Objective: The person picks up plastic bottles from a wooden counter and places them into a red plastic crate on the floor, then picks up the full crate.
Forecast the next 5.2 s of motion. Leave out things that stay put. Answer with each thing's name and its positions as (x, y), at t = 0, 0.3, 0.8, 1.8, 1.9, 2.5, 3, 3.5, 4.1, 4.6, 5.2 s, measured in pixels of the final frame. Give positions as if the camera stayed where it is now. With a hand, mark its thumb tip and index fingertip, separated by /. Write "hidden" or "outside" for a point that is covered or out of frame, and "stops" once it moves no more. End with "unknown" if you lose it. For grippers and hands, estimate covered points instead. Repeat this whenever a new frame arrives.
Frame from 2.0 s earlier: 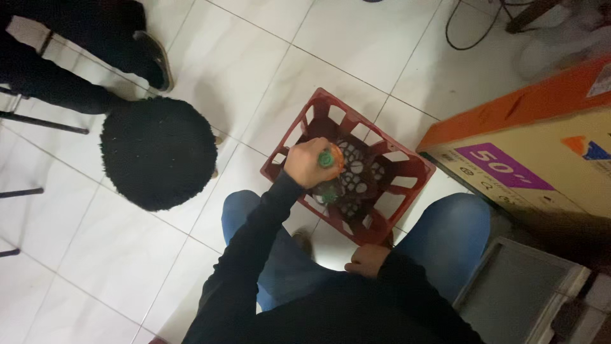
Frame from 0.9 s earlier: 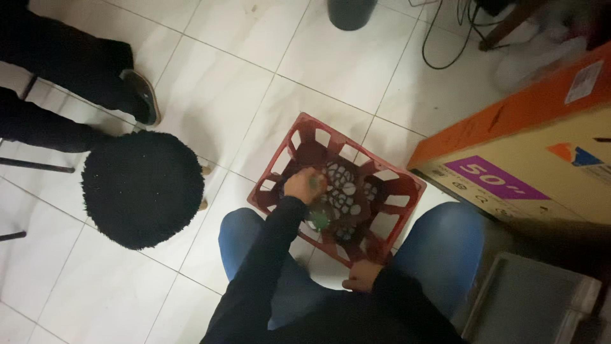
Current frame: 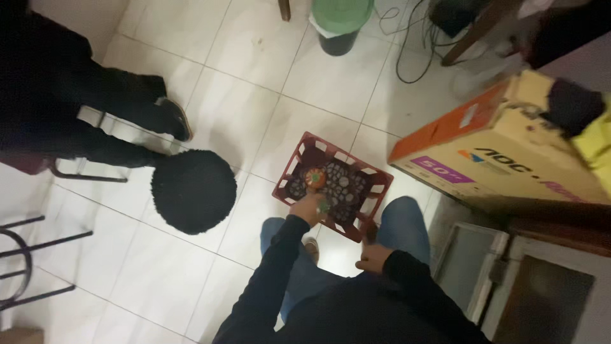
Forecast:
clear bottle with red label: hidden hidden hidden outside outside outside outside outside hidden outside (344, 334)
left hand: (323, 214)/(324, 196) (349, 238)/(352, 223) (364, 278)/(378, 249) outside outside unknown
right hand: (355, 265)/(371, 270) (368, 268)/(368, 277) (388, 309)/(375, 283) outside outside outside outside outside outside outside (420, 326)/(424, 322)

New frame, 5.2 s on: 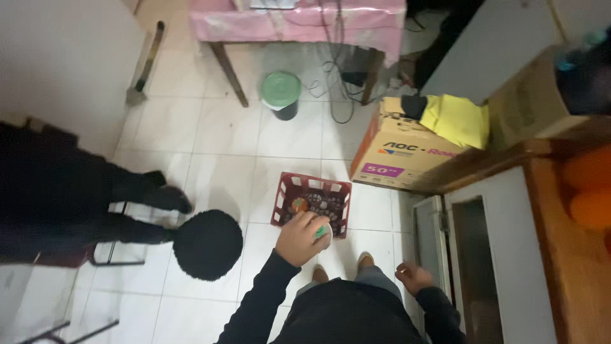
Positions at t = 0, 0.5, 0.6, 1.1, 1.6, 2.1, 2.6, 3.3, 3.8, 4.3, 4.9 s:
clear bottle with red label: (322, 233) (306, 225) (305, 221) (312, 203) (326, 206) stops
left hand: (328, 233)/(327, 221) (309, 223)/(305, 211) (307, 219)/(303, 207) (313, 202)/(312, 193) (327, 203)/(326, 196) (328, 212)/(328, 204) (327, 216)/(327, 207) (325, 227)/(324, 218) (340, 243)/(343, 234) (374, 247)/(383, 240) (488, 265)/(504, 256)
right hand: (393, 272)/(397, 271) (389, 256)/(391, 257) (389, 255)/(391, 255) (378, 240)/(380, 240) (371, 233)/(375, 231) (369, 234)/(373, 234) (369, 233)/(371, 234) (373, 240)/(376, 237) (383, 274)/(385, 276) (394, 324)/(393, 327) (430, 339)/(426, 335)

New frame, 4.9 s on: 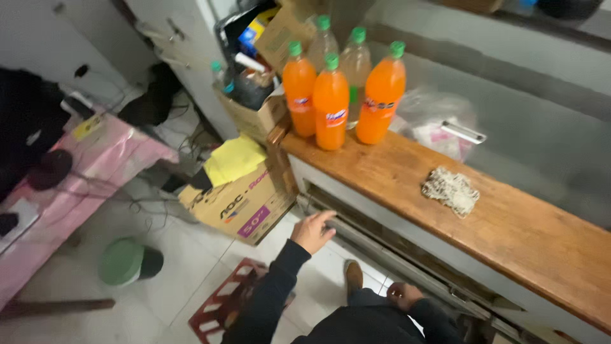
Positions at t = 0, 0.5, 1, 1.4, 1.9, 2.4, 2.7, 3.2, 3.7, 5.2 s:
orange soda bottle with green cap: (331, 106) (331, 106) (331, 106) (338, 110) (341, 112) (338, 120) (328, 150) (303, 214) (245, 283) (236, 316)
left hand: (334, 231)/(335, 214) (377, 158)/(377, 146) (343, 97)/(326, 77) (354, 77)/(333, 69) (350, 75)/(338, 75) (342, 93)/(331, 100) (330, 126)/(320, 133) (298, 197)/(290, 206) (238, 278)/(231, 285) (241, 309)/(232, 316)
right hand: (389, 296)/(386, 295) (412, 231)/(409, 230) (421, 212)/(416, 211) (414, 187)/(411, 187) (403, 182)/(400, 183) (400, 183)/(397, 184) (395, 190)/(392, 191) (369, 208)/(365, 209) (315, 241)/(310, 239) (300, 287)/(300, 284)

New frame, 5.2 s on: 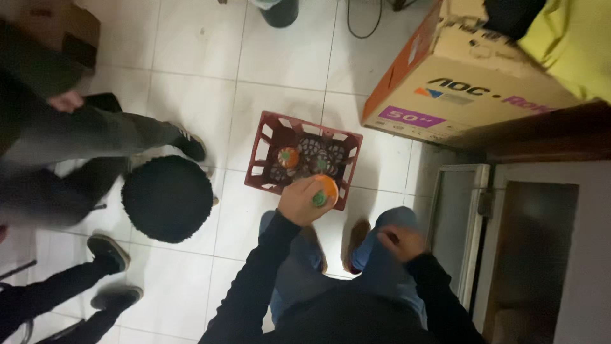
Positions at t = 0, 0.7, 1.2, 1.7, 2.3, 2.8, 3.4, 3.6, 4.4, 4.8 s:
orange soda bottle with green cap: (324, 191) (335, 193) (336, 194) (334, 194) (329, 189) stops
left hand: (339, 198)/(325, 189) (343, 195)/(338, 187) (341, 196)/(339, 189) (336, 194)/(335, 191) (338, 196)/(331, 191) (357, 238)/(343, 227) (408, 287)/(401, 275) (436, 309)/(426, 296) outside outside
right hand: (381, 236)/(382, 231) (369, 217)/(370, 213) (366, 211)/(368, 208) (368, 210)/(369, 206) (369, 211)/(370, 211) (396, 261)/(396, 262) outside outside outside outside

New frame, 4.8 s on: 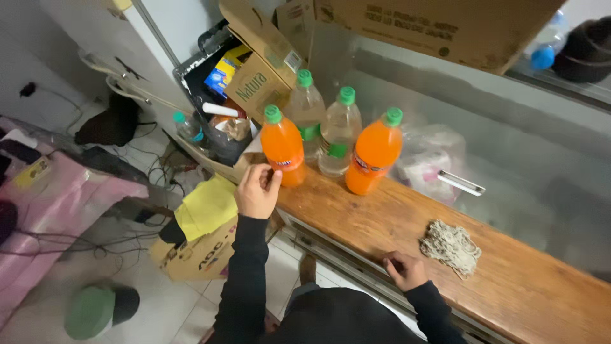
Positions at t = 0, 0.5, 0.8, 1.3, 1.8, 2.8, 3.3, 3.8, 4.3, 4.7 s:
orange soda bottle with green cap: (283, 148) (282, 148) (283, 148) (285, 151) (276, 179) outside outside outside outside outside
left hand: (278, 171)/(270, 170) (293, 134)/(279, 119) (296, 128)/(281, 121) (291, 142)/(278, 142) (281, 177)/(272, 181) outside outside outside outside outside
right hand: (384, 260)/(383, 261) (346, 239)/(348, 241) (345, 234)/(341, 228) (354, 228)/(349, 221) (349, 227)/(346, 224) (323, 255)/(319, 253) (284, 322)/(282, 317) outside (280, 313)/(281, 308) (276, 282)/(280, 276)

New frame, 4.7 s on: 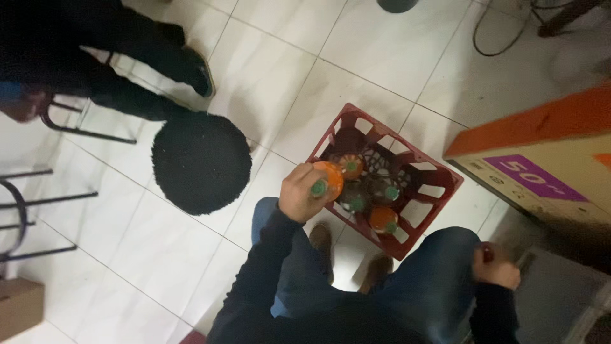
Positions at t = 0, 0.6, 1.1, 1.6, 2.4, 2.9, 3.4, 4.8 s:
left hand: (334, 185)/(326, 180) (334, 184)/(329, 175) (332, 184)/(329, 177) (328, 184)/(324, 173) (391, 338)/(368, 296) outside outside unknown
right hand: (479, 246)/(485, 248) (465, 237)/(468, 236) (457, 231)/(463, 230) (456, 239)/(463, 240) outside outside outside outside

